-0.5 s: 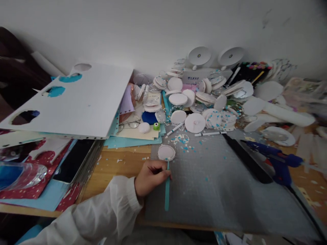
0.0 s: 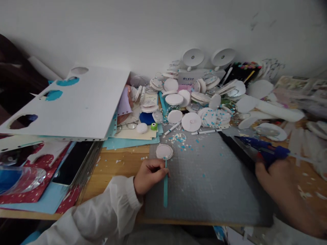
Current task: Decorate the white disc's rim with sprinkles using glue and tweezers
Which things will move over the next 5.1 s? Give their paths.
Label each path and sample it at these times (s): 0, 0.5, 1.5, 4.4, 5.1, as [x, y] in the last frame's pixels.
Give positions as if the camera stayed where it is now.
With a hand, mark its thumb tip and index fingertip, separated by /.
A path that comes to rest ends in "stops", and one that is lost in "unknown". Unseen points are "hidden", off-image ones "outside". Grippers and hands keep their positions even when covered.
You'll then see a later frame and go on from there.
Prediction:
teal tweezers: [166, 182] [166, 183] [167, 182] [168, 185] [176, 195]
blue hot glue gun: [266, 148] [243, 149] [201, 150] [265, 150] [265, 150]
tiny white sprinkle: [166, 158] [169, 158] [171, 161] [170, 160] [171, 163]
left hand: [173, 169]/[164, 181] [173, 170]/[165, 181] [171, 173]/[161, 179] [174, 173]/[167, 184] [177, 176]/[167, 186]

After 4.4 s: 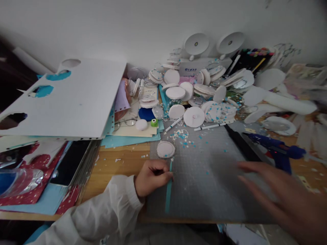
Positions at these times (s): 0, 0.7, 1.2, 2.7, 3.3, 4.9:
teal tweezers: [170, 186] [179, 196] [198, 190] [196, 153] [204, 154] [213, 164]
white disc with wire loops: [166, 149] [166, 149] [166, 149] [173, 165] stops
tiny white sprinkle: [172, 159] [173, 162] hidden [181, 164] [183, 164] [184, 165]
left hand: [177, 174]/[169, 184] [179, 176]/[169, 186] [174, 174]/[173, 188] [176, 178]/[175, 167] [178, 180]/[177, 169] [177, 181]/[181, 168]
right hand: [243, 182]/[240, 171] [173, 179]/[173, 183] [183, 171]/[188, 182] [190, 147]/[193, 155] [194, 150]/[194, 155] [197, 162]/[199, 161]

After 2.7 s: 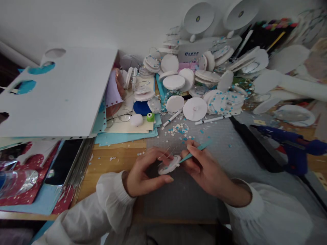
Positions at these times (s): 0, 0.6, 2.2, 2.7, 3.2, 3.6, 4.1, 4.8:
teal tweezers: [196, 151] [205, 154] [215, 166] [216, 167] [214, 164] [208, 152] [207, 149] [233, 134]
left hand: [172, 180]/[171, 168] [174, 183]/[173, 170] [173, 183]/[177, 170] [173, 183]/[178, 170] [171, 182]/[178, 170] [172, 182]/[178, 168] [168, 178]/[181, 168] [167, 173]/[176, 163]
right hand: [189, 145]/[192, 154] [193, 149]/[193, 154] [196, 163]/[199, 162] [196, 163]/[200, 164] [195, 160]/[198, 161] [197, 144]/[197, 150] [198, 142]/[197, 150] [218, 128]/[218, 134]

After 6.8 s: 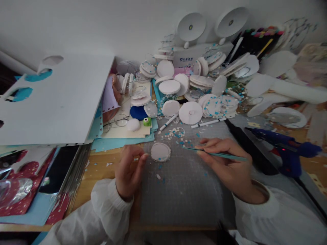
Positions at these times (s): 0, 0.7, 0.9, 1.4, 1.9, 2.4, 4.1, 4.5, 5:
teal tweezers: [217, 154] [209, 173] [205, 180] [196, 171] [194, 170] [203, 161] [161, 203] [161, 200] [160, 198]
blue hot glue gun: [285, 144] [285, 144] [285, 144] [285, 144] [285, 144] [285, 144] hidden [217, 139] [210, 154]
tiny blue sprinkle: [189, 148] [173, 166] [168, 171] [166, 175] [166, 175] [173, 160] [165, 171] [165, 167] [165, 167]
left hand: [145, 156]/[145, 157] [152, 171]/[156, 168] [163, 179]/[169, 172] [164, 179]/[168, 181] [166, 180]/[168, 184] [166, 185]/[176, 188] [170, 189]/[154, 195] [167, 185]/[153, 192] [165, 185]/[151, 191]
right hand: [200, 153]/[206, 153] [196, 173]/[202, 176] [192, 180]/[197, 183] [187, 175]/[194, 172] [184, 173]/[192, 172] [193, 164]/[199, 163] unknown

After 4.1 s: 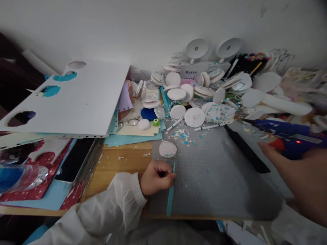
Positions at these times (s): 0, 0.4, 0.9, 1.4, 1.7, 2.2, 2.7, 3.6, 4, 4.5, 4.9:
teal tweezers: [172, 189] [171, 186] [171, 184] [171, 184] [171, 183] [171, 183] [171, 183] [172, 184] [173, 185] [175, 190] [190, 191]
blue hot glue gun: hidden [217, 139] [209, 151] [209, 151] [208, 152] [208, 152] [209, 152] [240, 144] [252, 154] [270, 153] [284, 152]
white disc with wire loops: [168, 149] [168, 149] [168, 149] [168, 149] [168, 149] [168, 149] [168, 149] [182, 147] [198, 142] stops
left hand: [180, 176]/[165, 183] [177, 173]/[164, 180] [175, 174]/[162, 179] [176, 174]/[163, 180] [176, 174]/[163, 180] [176, 174]/[163, 180] [176, 174]/[163, 180] [177, 172]/[165, 180] [180, 173]/[164, 180] [180, 172]/[169, 184] [190, 170]/[182, 186]

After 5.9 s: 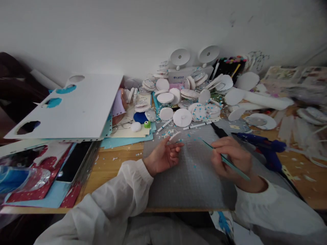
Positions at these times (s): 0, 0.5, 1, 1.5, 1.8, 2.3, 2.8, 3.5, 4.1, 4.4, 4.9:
teal tweezers: [226, 161] [204, 134] [191, 142] [192, 146] [192, 147] [189, 150] [188, 154] [189, 158] [188, 161] [189, 157] [188, 169]
white disc with wire loops: [175, 136] [156, 144] [154, 147] stops
tiny blue sprinkle: hidden hidden [170, 147] [169, 150] [169, 151] [166, 153] [164, 153] [165, 154] [166, 158] stops
left hand: [173, 138]/[183, 145] [157, 145]/[159, 150] [159, 156]/[161, 152] [164, 157]/[160, 154] [165, 160]/[160, 154] [165, 160]/[163, 156] [166, 161]/[163, 157] [166, 157]/[162, 157] stops
right hand: [212, 152]/[212, 158] [197, 130]/[201, 131] [187, 139]/[190, 139] [186, 143]/[189, 143] [185, 143]/[189, 144] [183, 147]/[184, 147] [182, 153]/[182, 151] [178, 157]/[180, 160] [179, 161]/[180, 160] [181, 157]/[181, 155] [179, 165]/[179, 169]

